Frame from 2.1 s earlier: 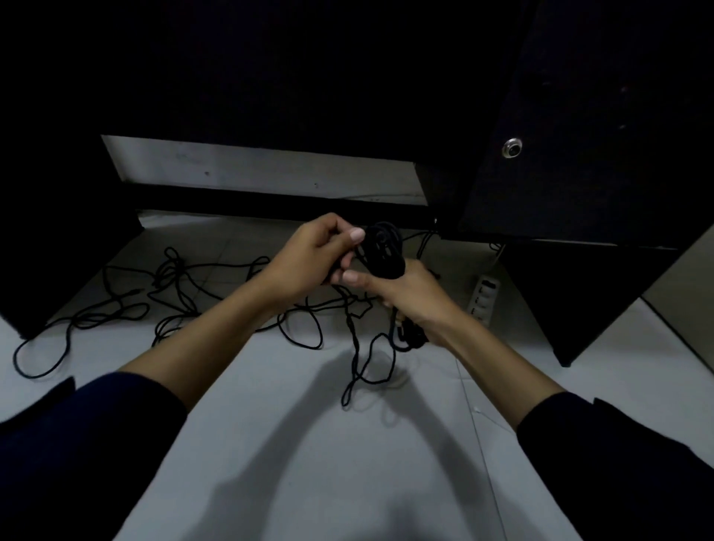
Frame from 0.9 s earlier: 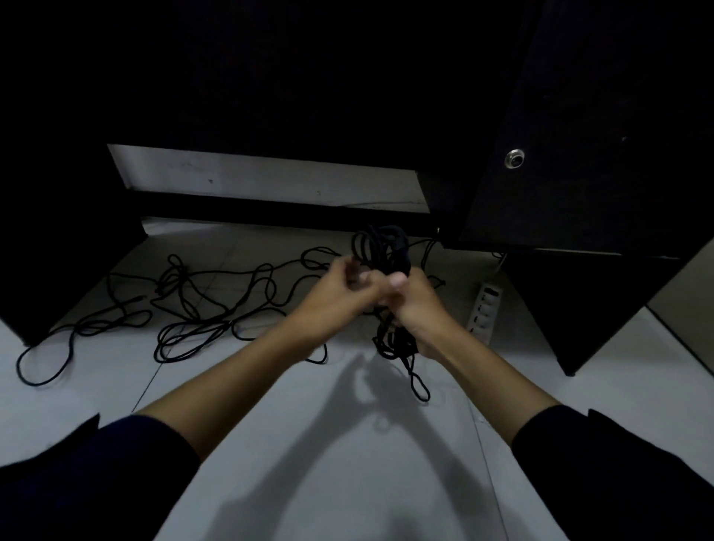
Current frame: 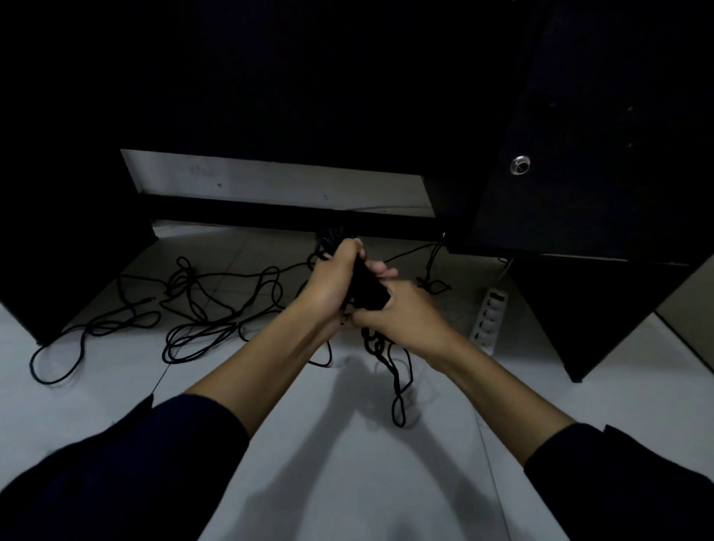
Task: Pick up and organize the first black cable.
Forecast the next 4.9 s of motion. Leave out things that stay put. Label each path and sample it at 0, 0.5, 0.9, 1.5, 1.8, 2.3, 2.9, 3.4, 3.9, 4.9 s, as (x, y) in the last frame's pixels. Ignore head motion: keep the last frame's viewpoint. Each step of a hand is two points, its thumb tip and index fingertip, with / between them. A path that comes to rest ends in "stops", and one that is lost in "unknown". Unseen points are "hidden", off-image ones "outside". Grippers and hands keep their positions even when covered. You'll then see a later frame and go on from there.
coiled black cable bundle: (364, 284) (359, 288) (355, 300) (362, 300) (343, 291) (323, 294) (352, 319) (338, 325) (333, 327) (317, 296)
left hand: (362, 243)/(367, 259) (367, 235)/(379, 263) (357, 240)/(365, 268) (366, 252)/(375, 272) (342, 235)/(345, 256) (353, 247)/(349, 267) (388, 286)/(382, 312) (377, 291)/(367, 307) (382, 310)/(356, 327) (361, 282)/(336, 294)
right hand: (346, 316)/(355, 308) (350, 305)/(349, 305) (344, 319)/(352, 294) (354, 316)/(360, 311) (344, 338)/(362, 332) (379, 340)/(373, 341) (357, 340)/(373, 295) (384, 334)/(384, 313) (393, 348)/(390, 332) (404, 337)/(381, 338)

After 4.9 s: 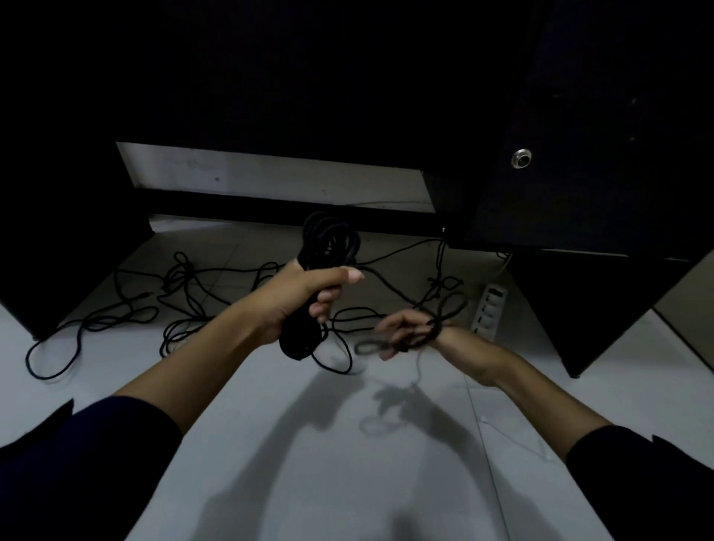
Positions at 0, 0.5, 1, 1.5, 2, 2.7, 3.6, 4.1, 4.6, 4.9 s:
coiled black cable bundle: (316, 290) (318, 295) (324, 295) (338, 299) (358, 300) (316, 242) (309, 264) (320, 279) (332, 284) (324, 278)
left hand: (359, 276)/(334, 288) (354, 272)/(336, 286) (355, 261)/(339, 279) (364, 254)/(367, 274) (379, 248)/(383, 271) (332, 202)/(338, 208) (317, 220)/(316, 239) (339, 232)/(337, 252) (357, 240)/(357, 261) (349, 231)/(346, 254)
right hand: (403, 332)/(380, 333) (421, 293)/(401, 274) (400, 266)/(394, 270) (398, 266)/(382, 270) (377, 272)/(370, 252) (403, 338)/(389, 339) (404, 307)/(390, 299) (419, 277)/(395, 270) (385, 298)/(381, 291) (397, 306)/(386, 312)

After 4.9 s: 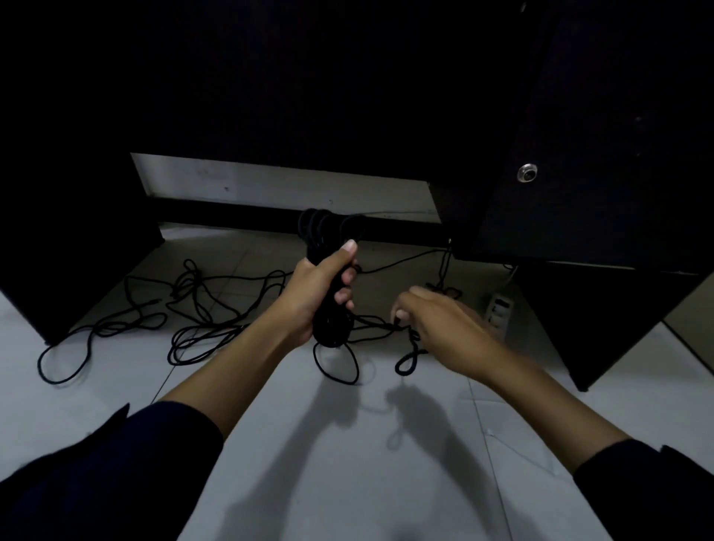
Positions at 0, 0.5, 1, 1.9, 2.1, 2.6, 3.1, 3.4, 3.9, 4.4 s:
coiled black cable bundle: (331, 288) (347, 294) (356, 309) (354, 332) (350, 335) (343, 309) (330, 295) (354, 322) (380, 326) (329, 284)
left hand: (356, 242)/(353, 264) (372, 254)/(371, 275) (388, 283)/(380, 299) (387, 338)/(387, 337) (398, 327)/(386, 335) (380, 281)/(359, 297) (356, 265)/(345, 279) (389, 288)/(379, 307) (398, 267)/(411, 290) (325, 236)/(335, 255)
right hand: (403, 316)/(392, 322) (374, 305)/(377, 323) (376, 319)/(386, 322) (389, 329)/(391, 332) (390, 342)/(398, 335) (409, 294)/(413, 303) (435, 258)/(417, 267) (412, 263)/(398, 258) (395, 278)/(404, 276) (383, 310)/(387, 327)

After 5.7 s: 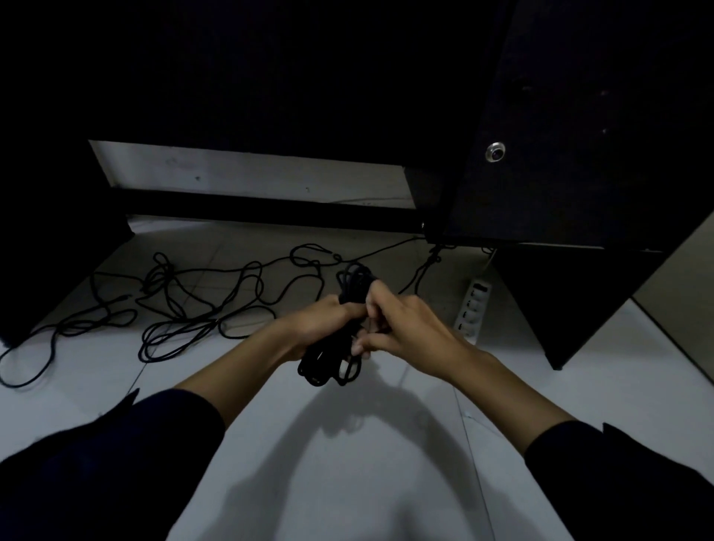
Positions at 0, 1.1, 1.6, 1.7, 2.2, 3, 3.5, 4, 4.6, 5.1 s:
coiled black cable bundle: (339, 332) (326, 321) (371, 300) (364, 286) (365, 293) (358, 303) (378, 335) (396, 309) (398, 299) (390, 325)
left hand: (373, 312)/(374, 334) (363, 325)/(355, 321) (382, 315)/(377, 311) (385, 294)/(380, 295) (382, 267)/(370, 273) (369, 278)/(355, 272) (398, 351)/(398, 336) (416, 305)/(392, 284) (408, 278)/(401, 273) (398, 316)/(380, 314)
right hand: (355, 340)/(374, 320) (372, 286)/(358, 282) (370, 276)/(365, 279) (381, 280)/(371, 281) (385, 292)/(381, 298) (390, 309)/(392, 315) (390, 305)/(389, 306) (413, 303)/(412, 308) (400, 316)/(399, 318) (410, 329)/(408, 334)

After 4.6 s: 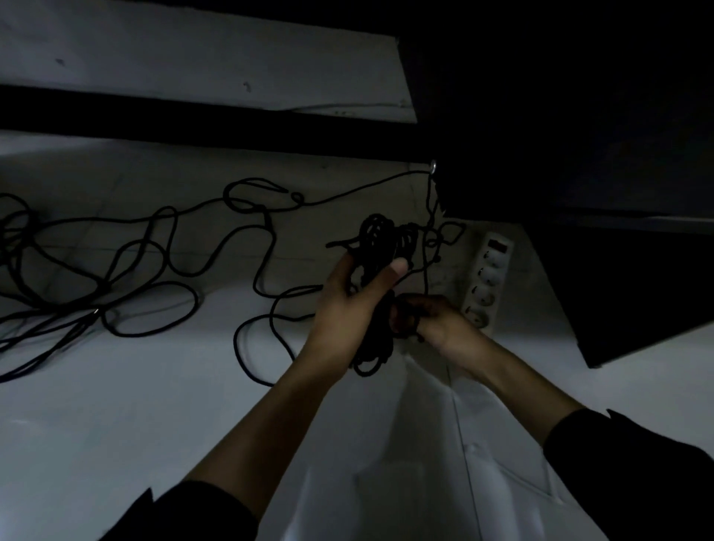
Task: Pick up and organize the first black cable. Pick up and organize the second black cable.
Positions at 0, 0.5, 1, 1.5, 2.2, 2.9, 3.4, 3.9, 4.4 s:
coiled black cable bundle: (380, 292) (369, 315) (381, 333) (389, 334) stops
long loose black cable: (190, 273) (190, 273) (190, 273) (190, 273) (266, 292) (223, 289) (165, 296) (216, 319) (248, 343)
left hand: (398, 264)/(388, 250) (381, 305)/(355, 296) (396, 314)/(371, 309) (382, 321)/(375, 316) (308, 323)/(305, 311) (223, 326)/(223, 316) (91, 336)/(69, 319) (152, 359)/(148, 353) (204, 313)/(207, 297)
right hand: (384, 314)/(381, 325) (398, 326)/(395, 330) (387, 346)/(386, 318) (399, 339)/(403, 330) (392, 325)/(419, 298) (287, 327)/(298, 279) (169, 328)/(163, 301) (230, 353)/(235, 347) (202, 361)/(196, 363)

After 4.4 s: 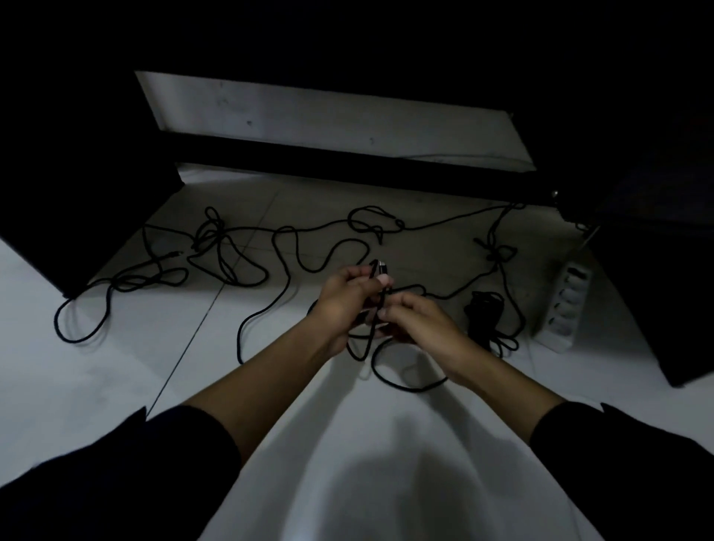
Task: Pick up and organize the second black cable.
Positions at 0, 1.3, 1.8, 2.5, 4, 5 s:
long loose black cable: (371, 323) (383, 303) (385, 290) (371, 301) (416, 302) (387, 307)
left hand: (385, 278)/(379, 273) (408, 235)/(412, 251) (414, 225)/(427, 252) (375, 213)/(378, 239) (447, 269)/(448, 263) (385, 237)/(382, 258)
right hand: (380, 309)/(373, 312) (453, 221)/(447, 207) (437, 180)/(429, 175) (416, 310)/(413, 309) (422, 181)/(429, 220) (424, 301)/(429, 304)

